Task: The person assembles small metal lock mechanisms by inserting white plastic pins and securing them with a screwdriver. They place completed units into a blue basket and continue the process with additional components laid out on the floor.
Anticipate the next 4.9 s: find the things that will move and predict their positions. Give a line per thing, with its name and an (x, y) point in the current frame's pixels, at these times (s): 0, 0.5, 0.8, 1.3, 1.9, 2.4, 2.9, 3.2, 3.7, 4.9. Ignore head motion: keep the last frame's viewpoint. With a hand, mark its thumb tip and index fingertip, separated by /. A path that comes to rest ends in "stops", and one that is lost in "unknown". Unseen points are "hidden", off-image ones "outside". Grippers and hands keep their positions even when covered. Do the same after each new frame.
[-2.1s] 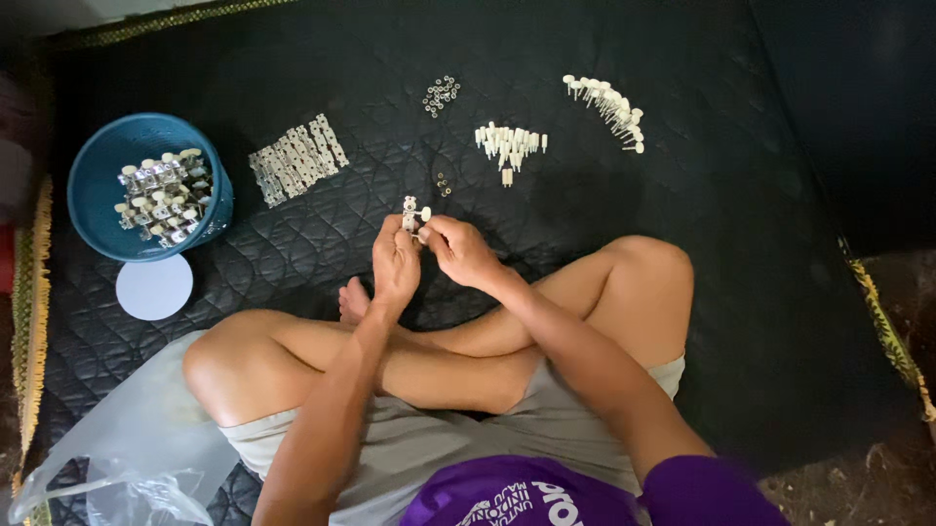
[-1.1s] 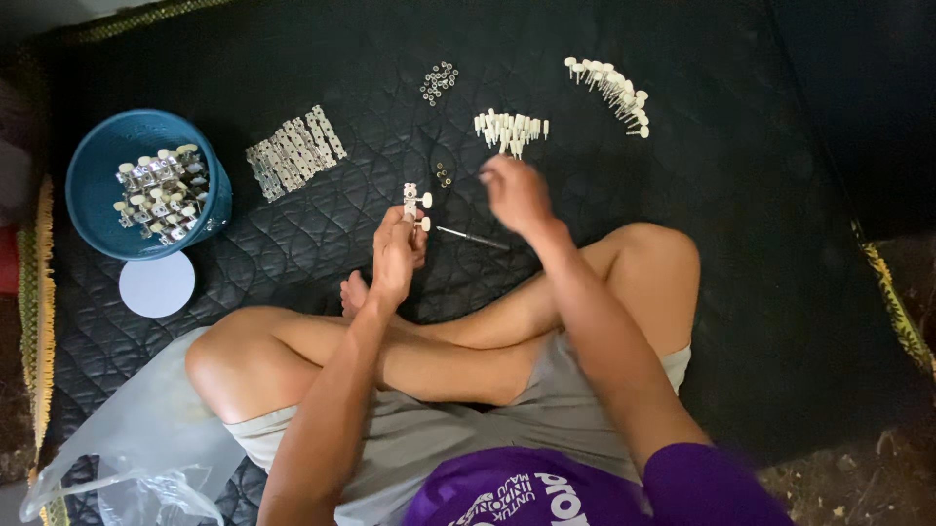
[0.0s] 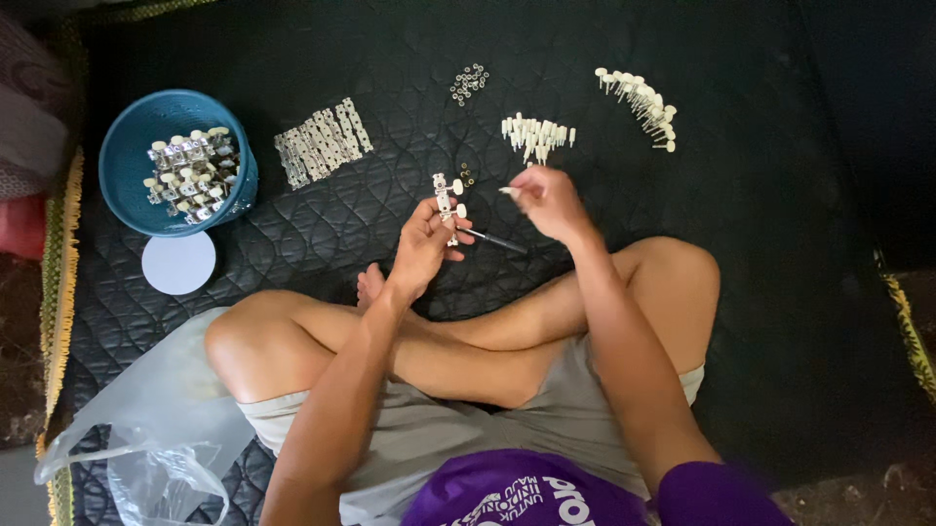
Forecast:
metal tuner plate with white knobs: (445, 206) (453, 212) (456, 213) (455, 214) (454, 218) (449, 225) (447, 226) (447, 227) (452, 225) (455, 231)
left hand: (451, 220)/(454, 202) (458, 226)/(458, 203) (461, 229)/(459, 202) (458, 229)/(453, 209) (454, 238)/(450, 214) (460, 244)/(452, 226) (459, 246)/(462, 229) (461, 246)/(463, 234) (465, 243)/(464, 228) (467, 243)/(467, 233)
right hand: (517, 192)/(512, 182) (461, 215)/(456, 207) (461, 217)/(455, 207) (462, 221)/(457, 211) (452, 222)/(453, 218) (455, 229)/(452, 229) stops

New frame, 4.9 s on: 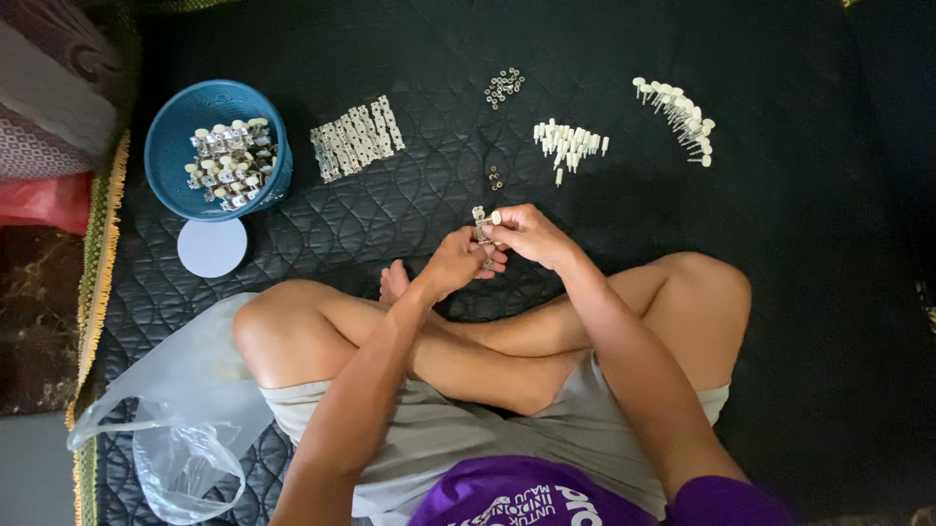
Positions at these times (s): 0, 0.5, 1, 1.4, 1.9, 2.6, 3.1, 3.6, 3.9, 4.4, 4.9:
metal tuner plate with white knobs: (483, 232) (478, 221) (480, 212) (478, 210) (476, 207) (476, 217) stops
left hand: (494, 245)/(493, 236) (486, 232)/(485, 226) (487, 223)/(486, 215) (484, 220)/(482, 213) (481, 217)/(482, 212) (484, 225)/(482, 217) (493, 241)/(494, 231) stops
right hand: (481, 233)/(482, 237) (535, 142)/(532, 137) (518, 97)/(513, 90) (519, 93)/(516, 94) (515, 97)/(518, 96) (528, 217)/(523, 209) (495, 222)/(492, 216) (487, 224)/(482, 219) stops

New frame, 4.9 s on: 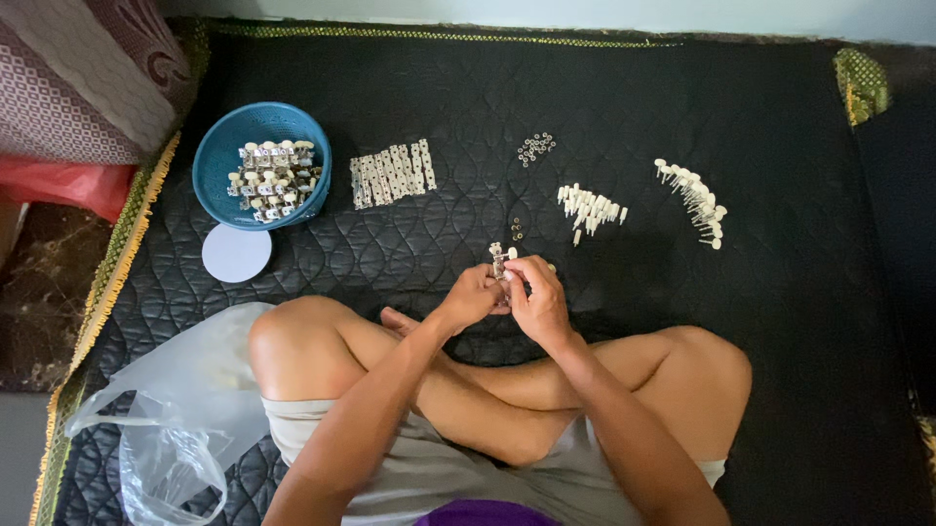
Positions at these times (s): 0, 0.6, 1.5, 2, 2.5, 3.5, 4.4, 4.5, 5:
metal tuner plate with white knobs: (499, 269) (500, 266) (500, 269) (501, 272) (500, 272) (480, 256) stops
black-handled screwdriver: hidden hidden hidden hidden hidden (527, 296) (516, 270) stops
left hand: (511, 283)/(510, 279) (507, 285)/(511, 279) (503, 290)/(509, 279) (505, 292)/(512, 282) (503, 291)/(509, 282) (488, 266)/(487, 260) (481, 265)/(475, 255) stops
right hand: (509, 271)/(506, 267) (516, 266)/(509, 262) (508, 276)/(503, 272) (505, 277)/(504, 274) (506, 277)/(503, 274) (531, 311)/(534, 292) (531, 279)/(520, 265) stops

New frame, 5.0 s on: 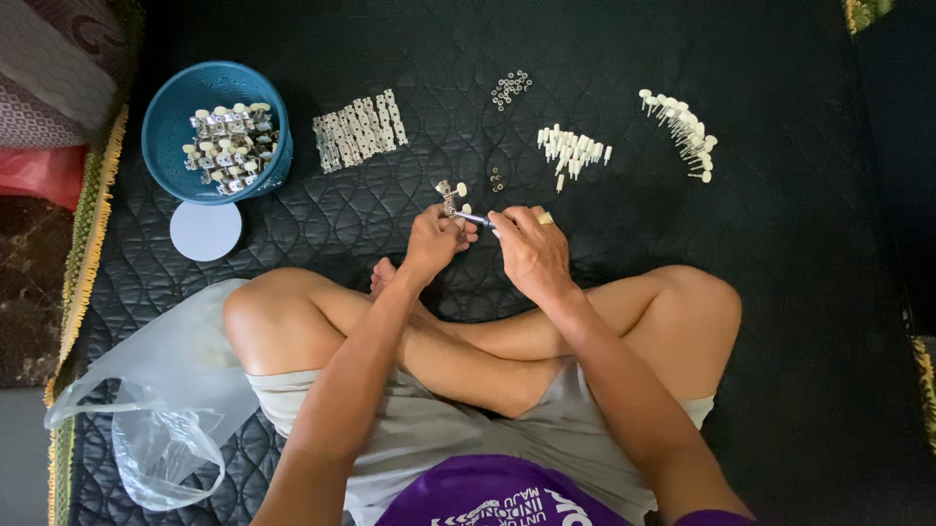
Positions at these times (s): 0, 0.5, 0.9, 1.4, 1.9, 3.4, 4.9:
right hand: (502, 229)/(490, 216) (501, 228)/(488, 219) (497, 231)/(485, 224) (488, 244)/(494, 223) (490, 243)/(497, 219) (499, 240)/(500, 224) (497, 236)/(500, 231)

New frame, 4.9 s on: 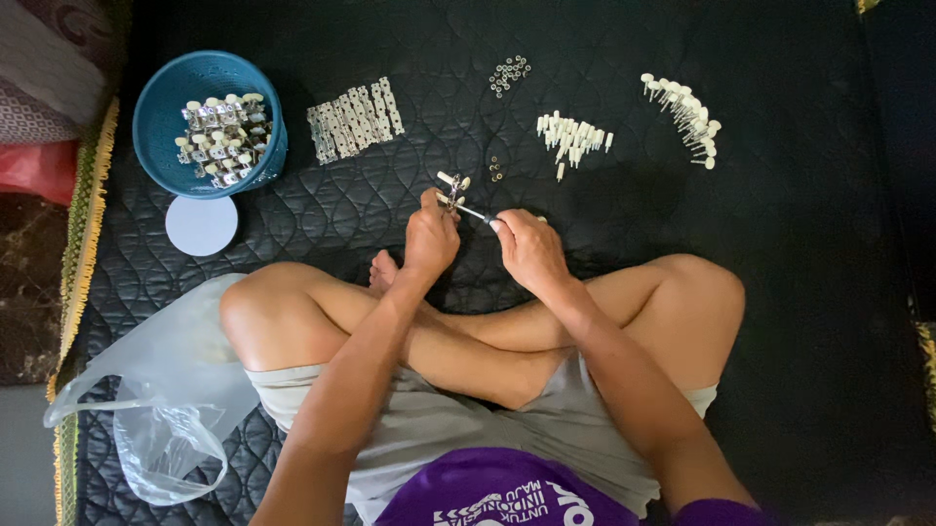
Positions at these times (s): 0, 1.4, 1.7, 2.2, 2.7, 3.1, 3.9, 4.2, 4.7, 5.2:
metal tuner plate with white knobs: (453, 199) (454, 200) (455, 201) (456, 202) (459, 202) (444, 193) (476, 216) stops
black-handled screwdriver: (490, 221) (491, 221) (491, 223) (489, 227) (489, 229) (516, 215) hidden hidden hidden (513, 236)
left hand: (449, 214)/(445, 198) (450, 216)/(443, 197) (453, 218)/(442, 200) (452, 219)/(445, 195) (454, 217)/(447, 197) (453, 202)/(452, 187) (486, 210)/(493, 214) (481, 210)/(491, 213) stops
right hand: (496, 226)/(499, 221) (495, 232)/(500, 221) (492, 232)/(499, 223) (490, 237)/(493, 223) (493, 237)/(493, 227) (517, 226)/(520, 213) (488, 220)/(486, 209) (489, 224)/(487, 210) (494, 220)/(489, 212) (518, 197)/(522, 183)

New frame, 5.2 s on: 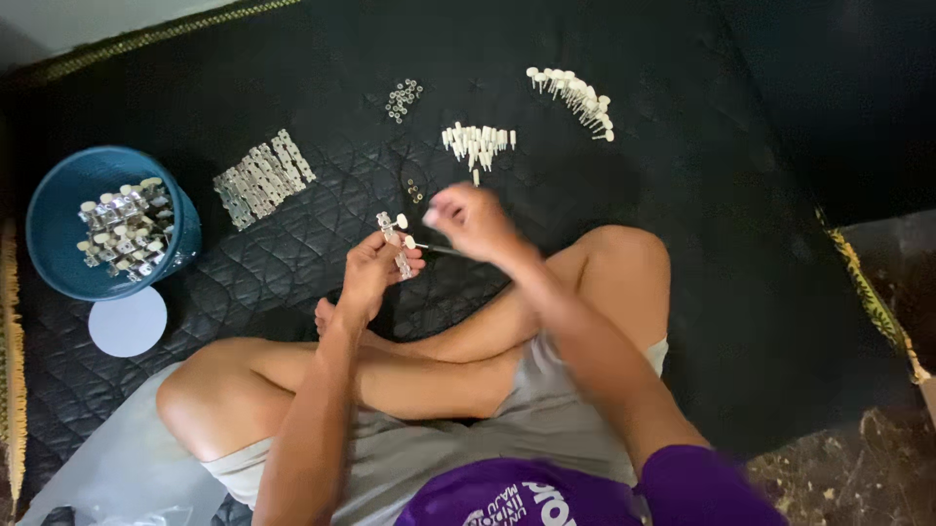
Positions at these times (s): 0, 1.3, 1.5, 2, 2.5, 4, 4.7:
tuning key with white knob: (604, 136) (578, 140) (475, 194) (407, 256) (410, 259) (412, 252) (411, 247)
left hand: (396, 235)/(409, 238) (400, 243)/(402, 218) (400, 242)/(402, 217) (397, 246)/(401, 219) (400, 248)/(403, 223) (400, 246)/(396, 220) (399, 244)/(391, 219)
right hand: (431, 215)/(433, 201) (578, 138)/(590, 131) (485, 193)/(480, 181) (413, 251)/(403, 248) (417, 255)/(408, 256) (414, 252)/(408, 241) (416, 246)/(412, 247)

